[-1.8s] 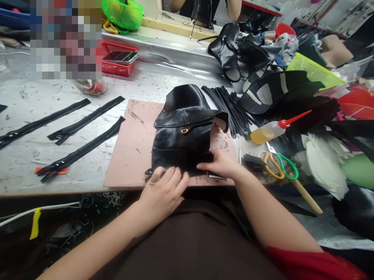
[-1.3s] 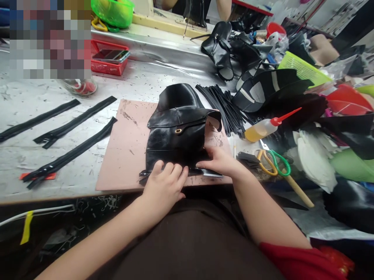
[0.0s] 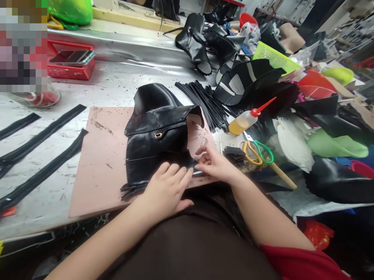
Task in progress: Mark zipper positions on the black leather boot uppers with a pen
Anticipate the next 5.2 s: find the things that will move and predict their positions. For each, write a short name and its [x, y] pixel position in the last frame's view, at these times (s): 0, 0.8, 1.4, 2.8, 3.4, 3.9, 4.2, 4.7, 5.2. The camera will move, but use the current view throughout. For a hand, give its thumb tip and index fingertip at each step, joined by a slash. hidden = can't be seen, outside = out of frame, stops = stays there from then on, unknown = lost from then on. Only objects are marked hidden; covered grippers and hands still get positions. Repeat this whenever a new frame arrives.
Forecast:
scissors with yellow and green handles: [255, 149] [255, 149] [262, 166] [208, 198] [261, 177] [257, 184] [255, 147] [258, 155] [258, 155]
left hand: [191, 201]/[191, 172] [192, 192]/[193, 176] [191, 191]/[191, 174] [191, 187]/[191, 170] [192, 184]/[192, 170] [194, 180]/[195, 167] [194, 184]/[194, 168] [187, 175]/[192, 167] [195, 178]/[194, 181]
right hand: [195, 167]/[196, 156] [209, 171]/[208, 168] [258, 172]/[256, 155] [199, 195]/[197, 190] [254, 169]/[243, 169] [255, 179]/[258, 165] [262, 150]/[262, 145] [196, 169]/[195, 171] [198, 181]/[199, 184]

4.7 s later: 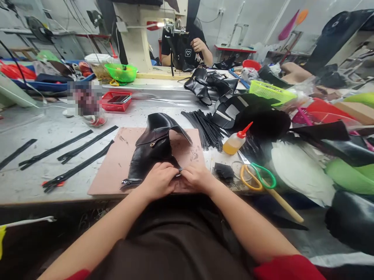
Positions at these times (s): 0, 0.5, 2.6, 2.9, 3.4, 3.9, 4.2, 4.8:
black leather boot upper: [153, 149] [154, 151] [160, 159] [152, 152] [147, 173] [153, 179] [158, 177] [160, 184]
left hand: [172, 180]/[178, 174] [175, 181]/[175, 185] [110, 160]/[116, 156] [120, 153]/[119, 153] [127, 162]/[126, 160] [136, 171]/[136, 173] [138, 176]/[131, 178] [134, 184]/[130, 187]
right hand: [181, 177]/[182, 179] [179, 186]/[178, 188] [175, 176]/[170, 178] [176, 177]/[158, 165] [170, 177]/[156, 178] [154, 206]/[150, 206] [145, 198]/[151, 200] [142, 198]/[150, 201]

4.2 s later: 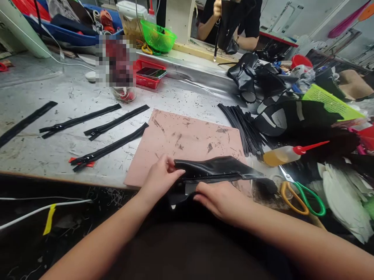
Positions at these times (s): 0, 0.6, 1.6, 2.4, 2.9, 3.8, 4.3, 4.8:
black leather boot upper: [210, 177] [209, 185] [205, 186] [205, 182] [205, 182] [205, 181] stops
left hand: [183, 170]/[174, 170] [176, 178]/[172, 181] [169, 200]/[173, 203] [174, 201]/[174, 204] [173, 198]/[175, 200] [187, 218]/[187, 189] [184, 205]/[186, 189] [180, 198]/[192, 193]
right hand: [196, 199]/[199, 201] [186, 196]/[192, 199] [184, 192]/[191, 195] [191, 192]/[197, 196] [190, 189]/[195, 189] [195, 183]/[200, 185] [207, 184]/[213, 190] [206, 183]/[210, 187]

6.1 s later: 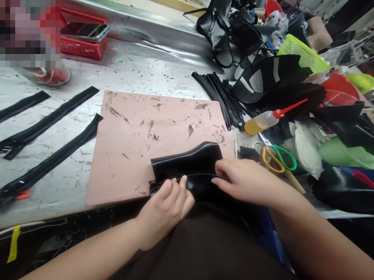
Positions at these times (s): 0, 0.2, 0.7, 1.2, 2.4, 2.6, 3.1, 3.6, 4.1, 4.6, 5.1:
black leather boot upper: [192, 173] [191, 172] [190, 172] [193, 173] [192, 169] [193, 169] [198, 177] [191, 176] [191, 180] [190, 187] [203, 209]
white marking pen: [236, 148] [236, 148] [236, 148] [236, 148] [236, 148] [236, 148] [240, 148] [245, 195] [208, 200] [244, 172] [251, 189]
left hand: [179, 196]/[184, 190] [183, 194]/[191, 183] [188, 191]/[197, 180] [196, 197]/[208, 182] [205, 186]/[214, 179] [202, 186]/[213, 178] [195, 202]/[202, 190] [192, 204]/[197, 192] [181, 209]/[189, 194] [158, 186]/[152, 183] [174, 230]/[175, 196]
right hand: [211, 177]/[219, 179] [214, 172]/[219, 178] [210, 173]/[214, 178] [228, 172]/[233, 177] [232, 169]/[237, 173] [232, 164]/[240, 162] [239, 140]/[239, 135] [241, 188]/[237, 188] [196, 196]/[194, 198] [226, 170]/[223, 161] [238, 178]/[244, 188]

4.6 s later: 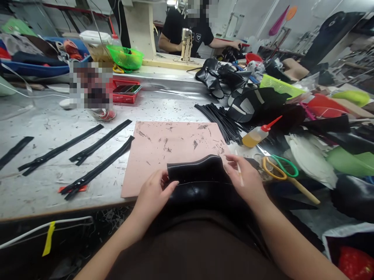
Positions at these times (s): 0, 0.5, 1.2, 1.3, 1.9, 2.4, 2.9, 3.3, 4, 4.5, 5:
black leather boot upper: [198, 183] [206, 194] [226, 219] [230, 220] [228, 215] [233, 216] [230, 214] [233, 216] [233, 213] [231, 209] [233, 213]
white marking pen: [239, 170] [246, 182] [262, 188] [269, 192] [345, 237] [286, 249] [286, 253] [286, 255] [286, 249] [286, 245] [266, 246]
left hand: [174, 181]/[169, 180] [185, 201]/[186, 186] [182, 208]/[218, 204] [185, 206]/[219, 203] [188, 203]/[218, 205] [198, 219]/[223, 210] [194, 217]/[217, 210] [199, 213]/[225, 208] [196, 205]/[223, 204] [195, 205]/[223, 207] [198, 206]/[228, 210]
right hand: [224, 169]/[222, 163] [232, 171]/[239, 181] [248, 189]/[252, 193] [256, 190]/[252, 194] [315, 226]/[292, 215] [265, 245]/[263, 248] [265, 248]/[260, 251] [266, 250]/[262, 255] unknown

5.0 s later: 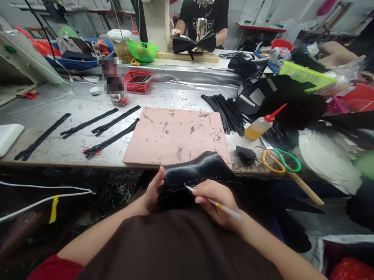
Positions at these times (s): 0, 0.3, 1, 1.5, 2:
white marking pen: [213, 202] [213, 202] [221, 199] [222, 200] [237, 207]
right hand: [199, 199]/[193, 198] [199, 199]/[194, 199] [207, 194]/[201, 195] [206, 195]/[201, 198] [218, 201]/[214, 203]

